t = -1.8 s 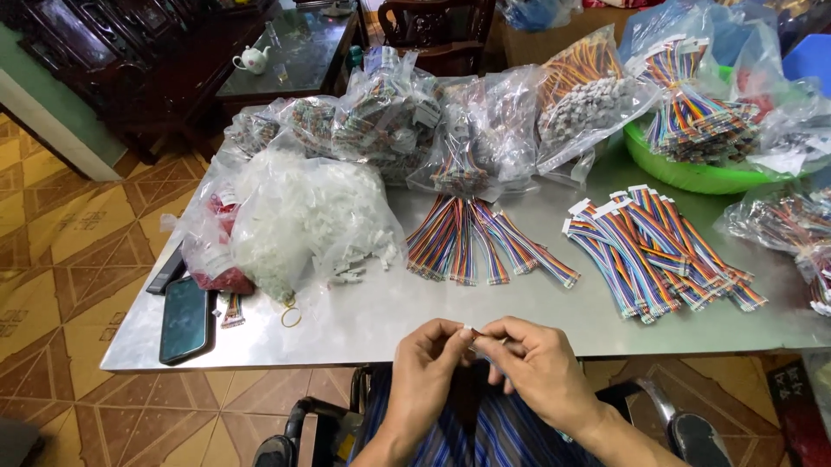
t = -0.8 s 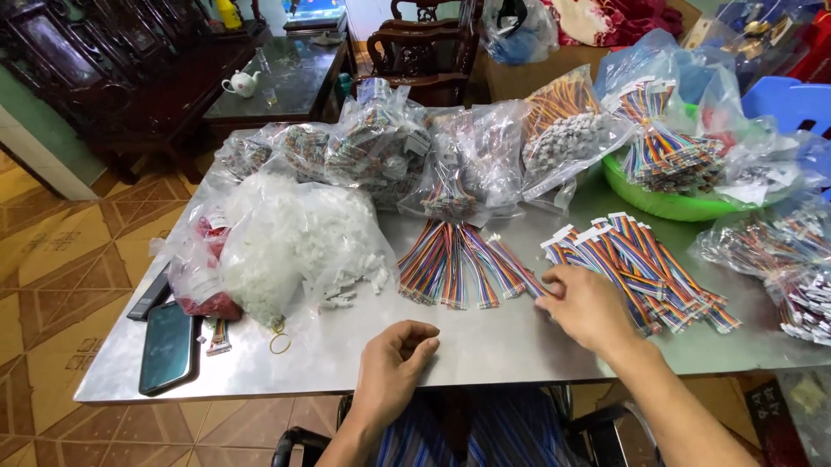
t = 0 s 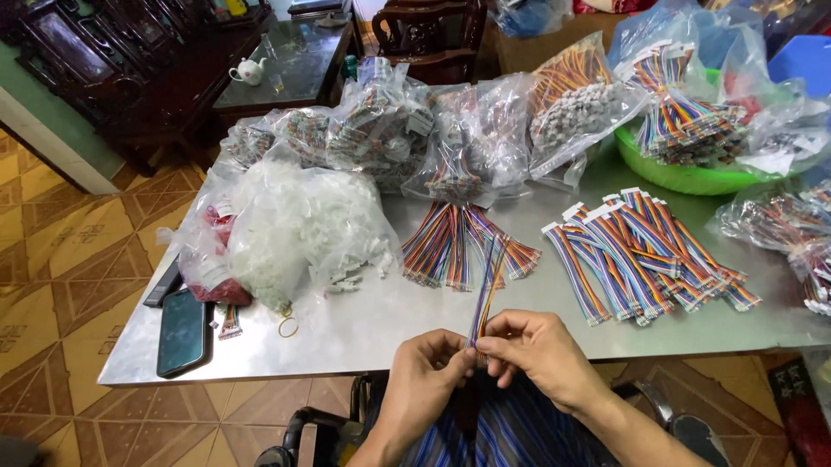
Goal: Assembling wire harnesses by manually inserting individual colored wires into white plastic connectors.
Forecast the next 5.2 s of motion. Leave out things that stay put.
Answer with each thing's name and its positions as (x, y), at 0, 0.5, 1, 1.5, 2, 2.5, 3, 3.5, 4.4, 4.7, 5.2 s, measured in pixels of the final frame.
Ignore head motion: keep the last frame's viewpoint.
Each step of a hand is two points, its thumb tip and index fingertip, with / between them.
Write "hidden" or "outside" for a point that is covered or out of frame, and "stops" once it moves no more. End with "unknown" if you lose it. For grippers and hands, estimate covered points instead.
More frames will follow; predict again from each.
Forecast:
rainbow ribbon cable: (486, 296) (484, 316) (492, 332) (497, 349) (495, 376) (486, 407) (482, 384) (520, 375) (518, 370) (515, 358) (516, 360)
white plastic connector: hidden hidden hidden hidden hidden hidden hidden hidden hidden (403, 324) (428, 330)
left hand: (474, 349)/(473, 362) (473, 349)/(474, 364) (481, 367)/(478, 382) (481, 393)/(482, 406) (477, 406)/(475, 398) (466, 349)/(466, 355) (456, 332)/(454, 349) (383, 265)/(361, 264) (374, 291)/(374, 296) (403, 331)/(408, 319) (459, 341)/(458, 343)
right hand: (476, 344)/(479, 346) (485, 340)/(486, 350) (469, 350)/(473, 358) (480, 333)/(485, 333) (477, 333)/(484, 340) (459, 367)/(459, 376) (465, 349)/(461, 351) (485, 330)/(482, 338) (482, 332)/(484, 339) (479, 330)/(480, 337) (480, 337)/(474, 344)

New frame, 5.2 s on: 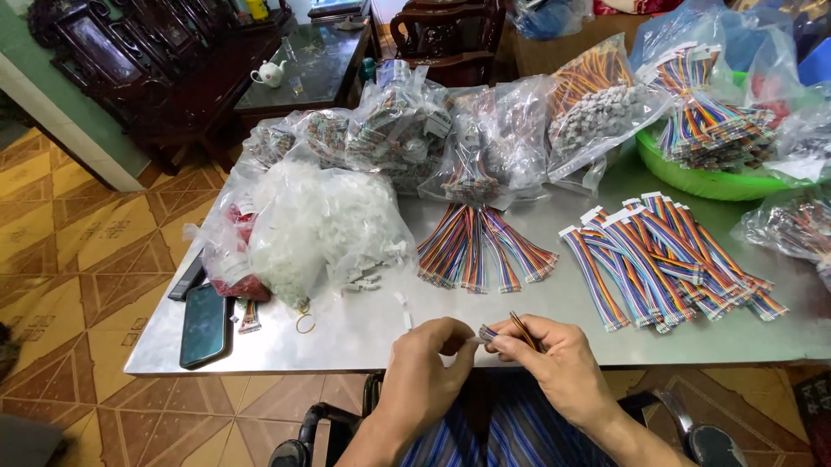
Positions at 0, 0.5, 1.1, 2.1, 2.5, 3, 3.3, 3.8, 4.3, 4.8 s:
white plastic connector: (443, 331) (472, 338) (476, 339) (471, 335) (477, 345) (477, 344) (477, 342) (475, 333) (478, 333) (481, 339)
left hand: (475, 343)/(473, 345) (468, 331)/(479, 326) (472, 332)/(484, 325) (460, 336)/(476, 340) (480, 339)/(481, 350) (480, 332)/(476, 351) (475, 335)/(485, 350) (473, 333)/(477, 320) (474, 332)/(481, 318) (479, 336)/(486, 323)
right hand: (496, 340)/(489, 346) (492, 345)/(484, 351) (490, 350)/(491, 360) (495, 345)/(500, 362) (489, 349)/(501, 367) (490, 348)/(513, 370) (490, 345)/(493, 362) (495, 340)/(493, 355) (494, 342)/(495, 356) (496, 345)/(504, 363)

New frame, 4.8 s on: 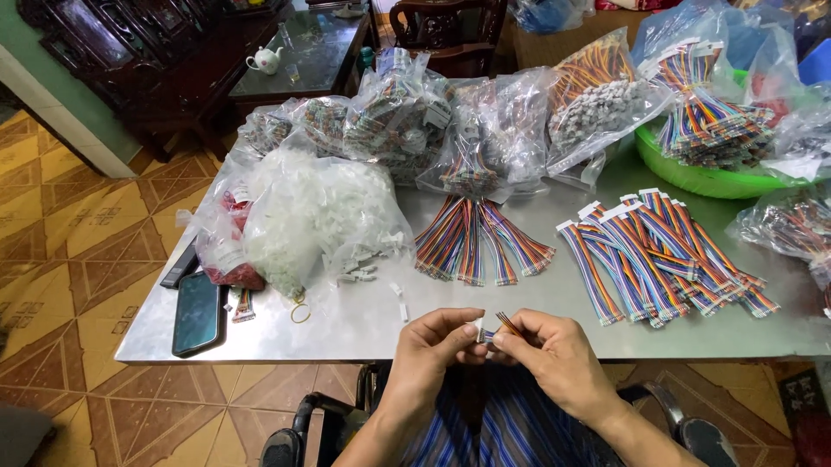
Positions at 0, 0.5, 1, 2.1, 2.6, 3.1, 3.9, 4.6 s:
rainbow ribbon cable: (527, 361) (525, 362) (538, 370) (527, 363) (540, 376) (533, 370) (529, 363) (519, 362)
left hand: (478, 327)/(485, 314) (476, 333)/(484, 318) (482, 331)/(488, 317) (478, 329)/(486, 316) (479, 327)/(489, 314) (478, 329)/(486, 316) (479, 331)/(489, 318) (478, 322)/(481, 335)
right hand: (494, 336)/(502, 354) (491, 342)/(489, 350) (497, 332)/(499, 350) (488, 340)/(487, 350) (491, 341)/(491, 352) (489, 341)/(493, 347) (491, 337)/(486, 348) (482, 337)/(480, 346)

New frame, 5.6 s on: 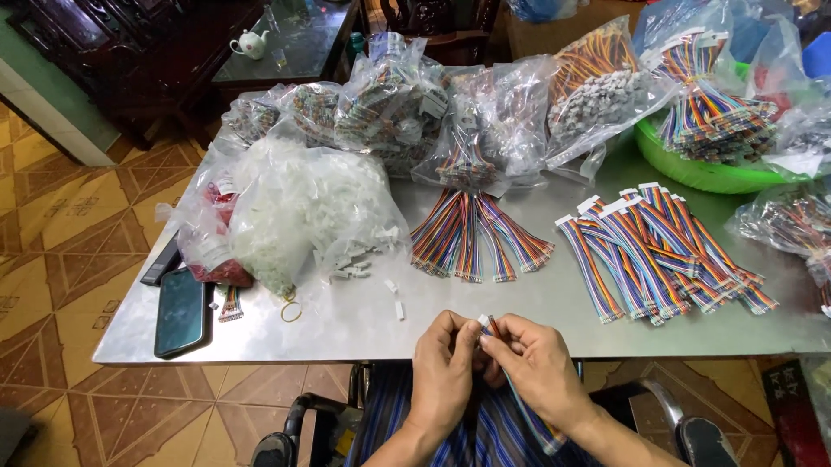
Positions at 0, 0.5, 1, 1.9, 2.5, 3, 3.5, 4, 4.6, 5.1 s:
rainbow ribbon cable: (526, 396) (560, 359) (532, 328) (564, 379) (594, 431) (611, 411) (605, 412) (592, 411) stops
white plastic connector: (484, 320) (520, 286) (483, 247) (525, 299) (488, 346) (486, 346) (491, 335) stops
left hand: (474, 320)/(473, 344) (539, 391)/(530, 369) (512, 366)/(503, 378) (538, 428)/(519, 433) (494, 334)/(493, 342) (482, 343)/(479, 327) (485, 335)/(485, 337) (482, 331)/(486, 323) (496, 341)/(492, 327) (489, 336)/(488, 328)
right hand: (481, 338)/(485, 355) (516, 302)/(511, 312) (494, 357)/(498, 364) (523, 317)/(518, 313) (494, 354)/(498, 364) (508, 334)/(501, 338) (509, 335)/(501, 340) (508, 340)/(502, 346) (513, 339)/(509, 346) (504, 341)/(494, 346)

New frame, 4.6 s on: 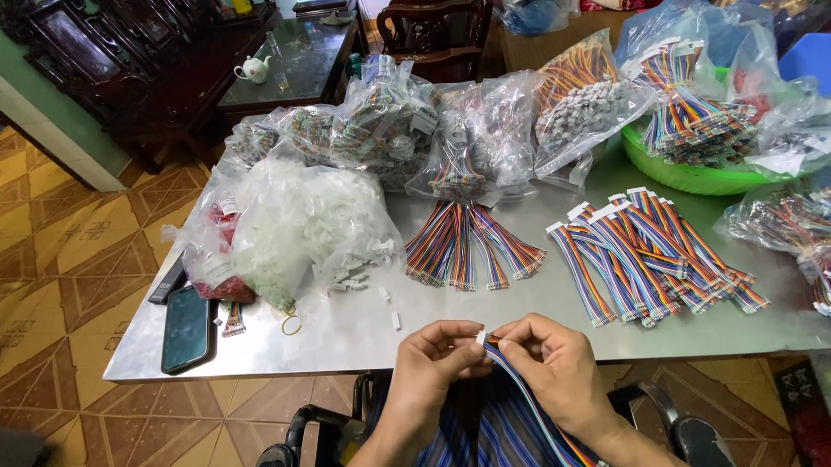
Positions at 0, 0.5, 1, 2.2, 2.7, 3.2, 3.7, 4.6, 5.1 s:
rainbow ribbon cable: (532, 400) (530, 396) (530, 394) (559, 286) (572, 279) stops
rainbow ribbon cable: hidden hidden hidden hidden (505, 237) (498, 241) (479, 296) (507, 309) (512, 314)
white plastic connector: (480, 337) (476, 335) (476, 335) (518, 254) (526, 246) (534, 238) stops
left hand: (484, 345)/(481, 332) (478, 341)/(477, 333) (478, 340)/(479, 332) (455, 314)/(462, 310) (467, 330)/(470, 331) (469, 329)/(471, 329) (481, 351)/(478, 358) (487, 363)/(492, 378) (487, 373)/(488, 387)
right hand: (501, 342)/(497, 350) (491, 345)/(482, 351) (490, 343)/(486, 352) (550, 283)/(548, 292) (519, 258)/(527, 254) (516, 271)/(521, 269) (482, 345)/(485, 355) (480, 350)/(475, 351) (484, 340)/(484, 336)

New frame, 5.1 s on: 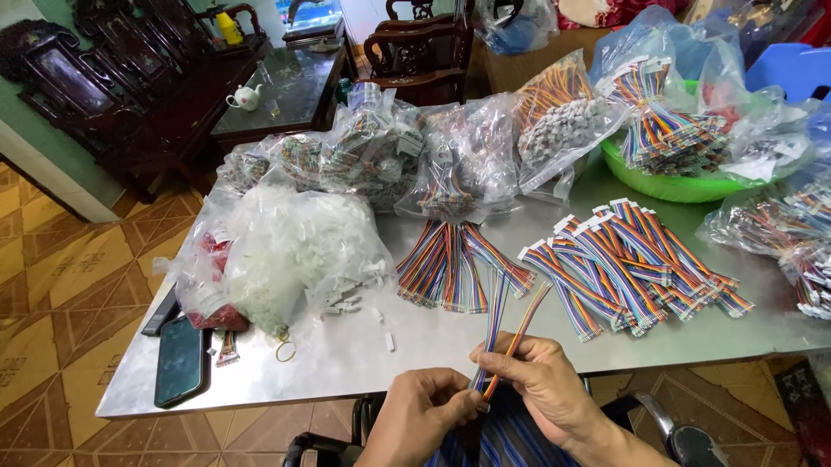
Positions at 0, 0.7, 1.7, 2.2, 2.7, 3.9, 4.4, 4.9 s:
rainbow ribbon cable: (503, 331) (493, 396) (499, 412) (517, 398) (508, 376) (508, 372) (520, 386) (512, 379)
white plastic connector: (390, 341) (390, 341) (390, 341) (379, 343) (459, 356) (467, 353) (474, 361) (469, 362)
left hand: (481, 392)/(482, 406) (466, 380)/(464, 369) (460, 359)/(458, 375) (391, 339)/(381, 341) (462, 366)/(457, 354) (463, 349)/(474, 336) (468, 370)/(479, 344) (460, 366)/(470, 348)
right hand: (477, 359)/(477, 354) (477, 359)/(500, 373) (467, 376)/(465, 385) (479, 360)/(491, 377) (477, 359)/(474, 370) (482, 360)/(483, 375) (490, 365)/(489, 378) (477, 367)/(470, 376)

